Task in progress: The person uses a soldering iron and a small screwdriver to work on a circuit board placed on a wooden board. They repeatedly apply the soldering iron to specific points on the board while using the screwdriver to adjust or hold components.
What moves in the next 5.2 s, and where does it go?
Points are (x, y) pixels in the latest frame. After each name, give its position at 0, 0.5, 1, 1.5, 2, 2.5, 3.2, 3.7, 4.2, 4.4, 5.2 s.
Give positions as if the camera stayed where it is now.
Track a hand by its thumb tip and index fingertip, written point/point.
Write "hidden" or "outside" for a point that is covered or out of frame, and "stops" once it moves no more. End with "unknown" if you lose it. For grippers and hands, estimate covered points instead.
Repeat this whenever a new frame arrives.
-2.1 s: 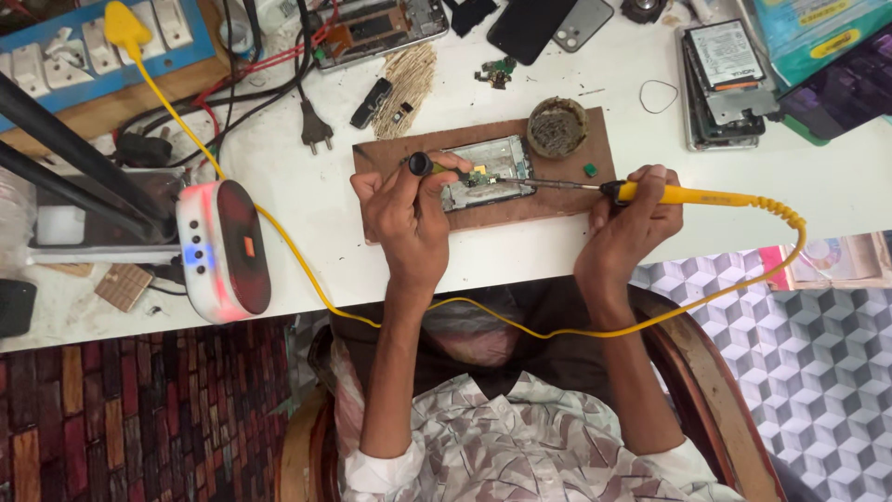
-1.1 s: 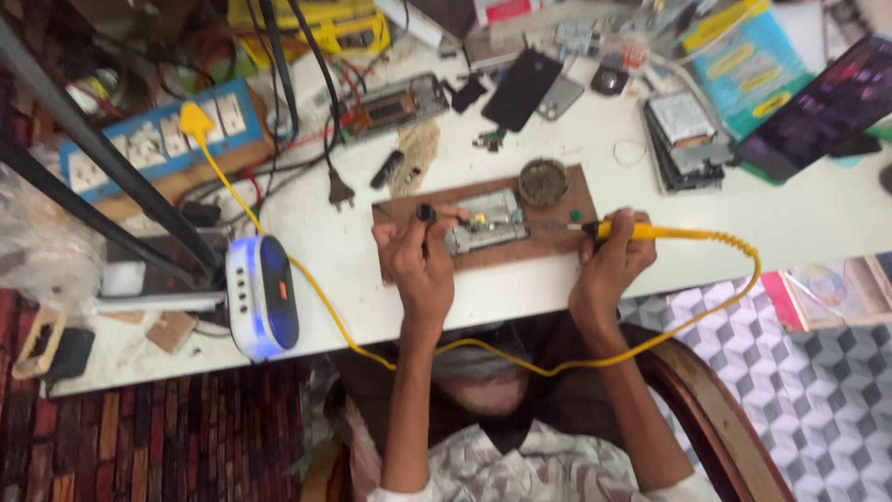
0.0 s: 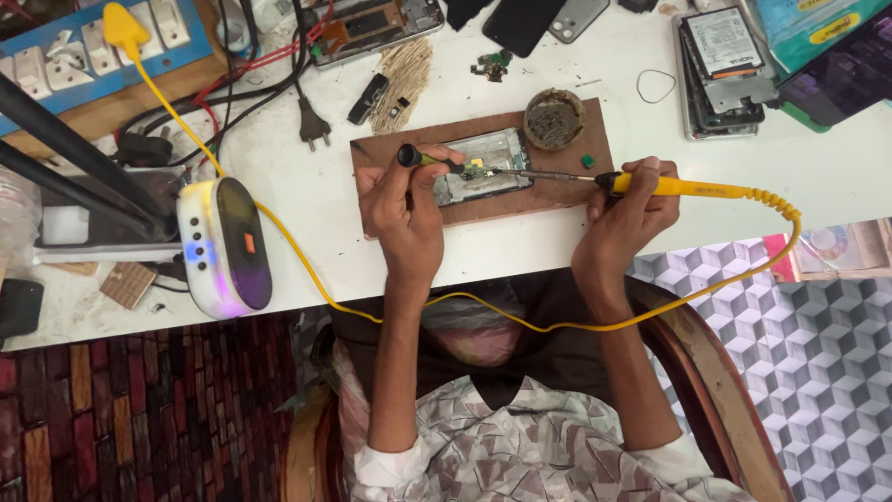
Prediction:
yellow soldering iron: (648, 184) (645, 165) (619, 126) (711, 139) (678, 159) (708, 164) (659, 186) (650, 190) (643, 176) (633, 185) (634, 186)
right hand: (657, 160)/(631, 178) (643, 133)/(622, 157) (567, 100)/(574, 139) (712, 112)/(692, 125) (680, 133)/(664, 142) (720, 143)/(692, 148) (673, 163)/(638, 177) (668, 171)/(636, 179) (655, 151)/(620, 168) (645, 162)/(612, 178) (648, 158)/(615, 179)

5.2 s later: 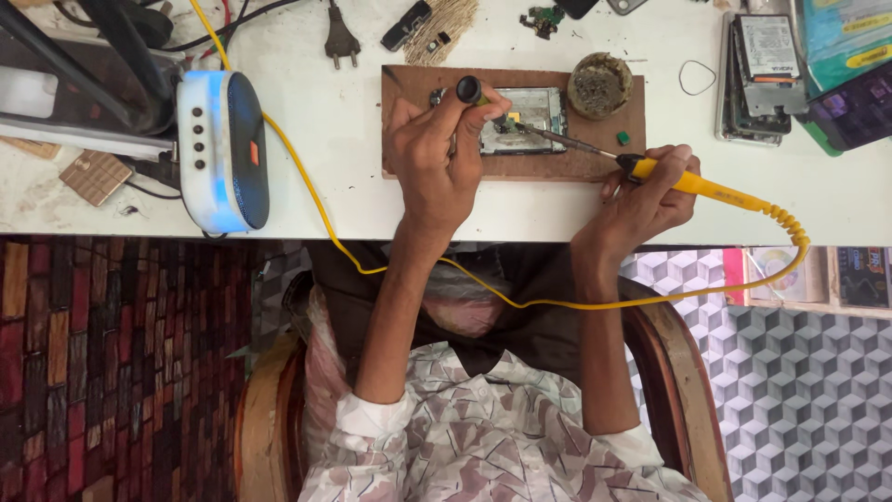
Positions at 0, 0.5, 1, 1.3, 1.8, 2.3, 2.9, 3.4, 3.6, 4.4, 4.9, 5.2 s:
yellow soldering iron: (669, 176) (677, 148) (657, 32) (665, 3) (703, 22) (716, 73) (671, 182) (681, 172) (680, 182) (705, 183) (689, 172) (694, 169)
small black and green screwdriver: (481, 100) (484, 98) (490, 99) (491, 95) (532, 108) (513, 97) (515, 123) (520, 129) (518, 119) (440, 78) (499, 94) (477, 89)
small green circuit board: (509, 125) (509, 125) (509, 125) (509, 125) (509, 125) (509, 125) (509, 125) (509, 125) (509, 125) (509, 125) (523, 117) (534, 110)
left hand: (484, 98)/(497, 99) (488, 97)/(503, 95) (488, 99)/(506, 100) (489, 97)/(506, 93) (516, 111)/(537, 101) (511, 93)/(534, 89) (503, 118)/(530, 117) (513, 120)/(532, 114) (507, 115)/(531, 110) (437, 70)/(458, 70) (492, 89)/(511, 92) (468, 84)/(498, 75)
right hand: (691, 149)/(651, 165) (693, 111)/(654, 136) (602, 33)/(607, 60) (610, 17)/(620, 27) (622, 34)/(635, 50) (643, 58)/(660, 70) (637, 132)/(639, 166) (679, 132)/(666, 162) (680, 145)/(667, 170) (740, 166)/(702, 171) (708, 138)/(681, 157) (714, 145)/(685, 162)

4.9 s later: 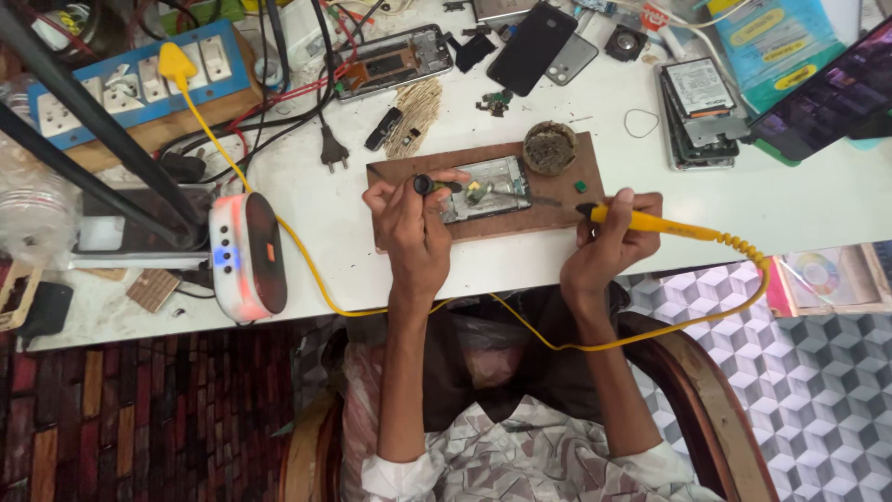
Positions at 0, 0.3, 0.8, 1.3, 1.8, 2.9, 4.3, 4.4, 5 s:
small black and green screwdriver: (439, 185) (421, 184) (440, 176) (440, 185) (421, 159) (436, 171) stops
left hand: (432, 183)/(449, 182) (413, 182)/(435, 171) (430, 176)/(450, 168) (437, 182)/(455, 173) (418, 155)/(433, 140) (445, 175)/(455, 155) (448, 173)/(460, 159) stops
right hand: (631, 188)/(616, 205) (636, 194)/(619, 209) (645, 198)/(626, 218) (646, 199)/(626, 214) (645, 200)/(629, 219) (643, 193)/(618, 209) (647, 193)/(617, 205) (646, 194)/(617, 206) (637, 195)/(610, 205)

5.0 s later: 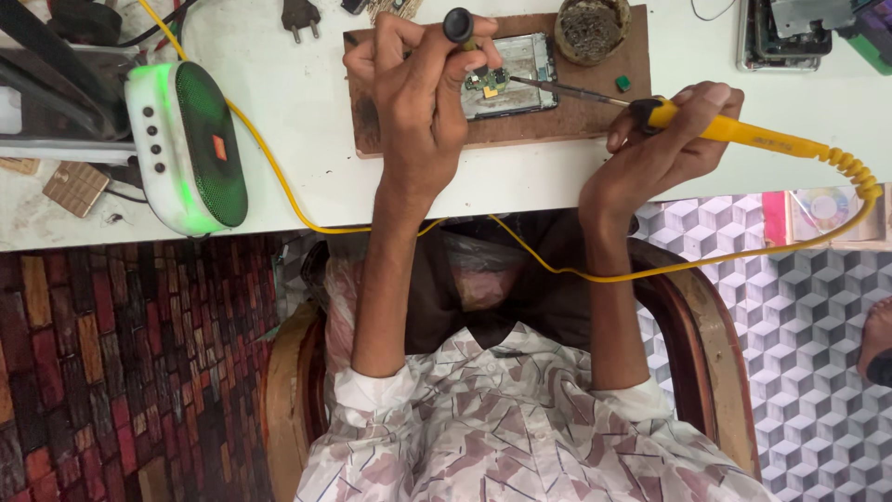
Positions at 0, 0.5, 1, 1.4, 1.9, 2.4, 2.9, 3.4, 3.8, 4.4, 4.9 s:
yellow soldering iron: (695, 123) (682, 132) stops
small black and green screwdriver: (468, 43) (469, 43) (466, 72) (463, 58) stops
left hand: (479, 50)/(494, 29) (476, 48)/(493, 22) (461, 59)/(478, 54) (466, 56)/(476, 38) (469, 56)/(480, 41) (469, 59)/(480, 41) (472, 63)/(491, 58) (467, 61)/(483, 52) (466, 59)/(484, 52) (461, 59)/(479, 41) (465, 59)/(480, 45)
right hand: (726, 97)/(680, 110) (711, 109)/(674, 117) (710, 108)/(670, 118) (708, 113)/(669, 119) (707, 111)/(671, 119) (704, 110)/(669, 120) (712, 111)/(673, 117) (706, 109)/(668, 118) stops

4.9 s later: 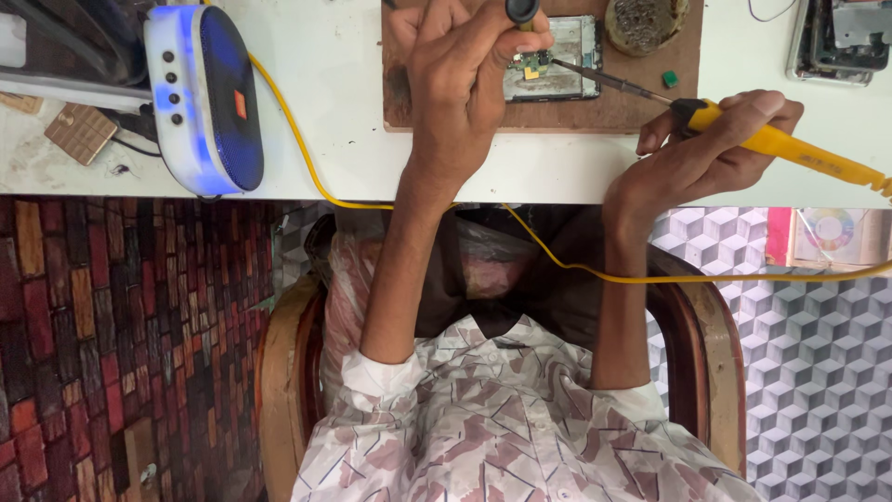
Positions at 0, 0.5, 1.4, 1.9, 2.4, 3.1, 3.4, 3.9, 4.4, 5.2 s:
yellow soldering iron: (737, 131) (738, 128) (747, 120) (747, 122) (745, 124) (742, 123) (744, 125) (752, 122) (788, 121) (797, 135)
small black and green screwdriver: (525, 24) (531, 24) (535, 14) (538, 22) (539, 23) (541, 28) (542, 35) (526, 20) outside (547, 6)
left hand: (527, 25)/(545, 12) (514, 27)/(535, 4) (536, 15)/(557, 14) (546, 22)/(562, 22) (540, 29)/(558, 17) (533, 33)/(556, 23) (516, 37)/(544, 3) (515, 16)/(539, 0) outside (560, 9)/(573, 17)
right hand: (775, 110)/(727, 115) (773, 105)/(726, 111) (786, 92)/(731, 106) (791, 94)/(733, 108) (785, 101)/(733, 113) (788, 99)/(735, 108) (792, 101)/(729, 114) (805, 101)/(746, 112) (825, 121)/(765, 90) (832, 105)/(780, 111)

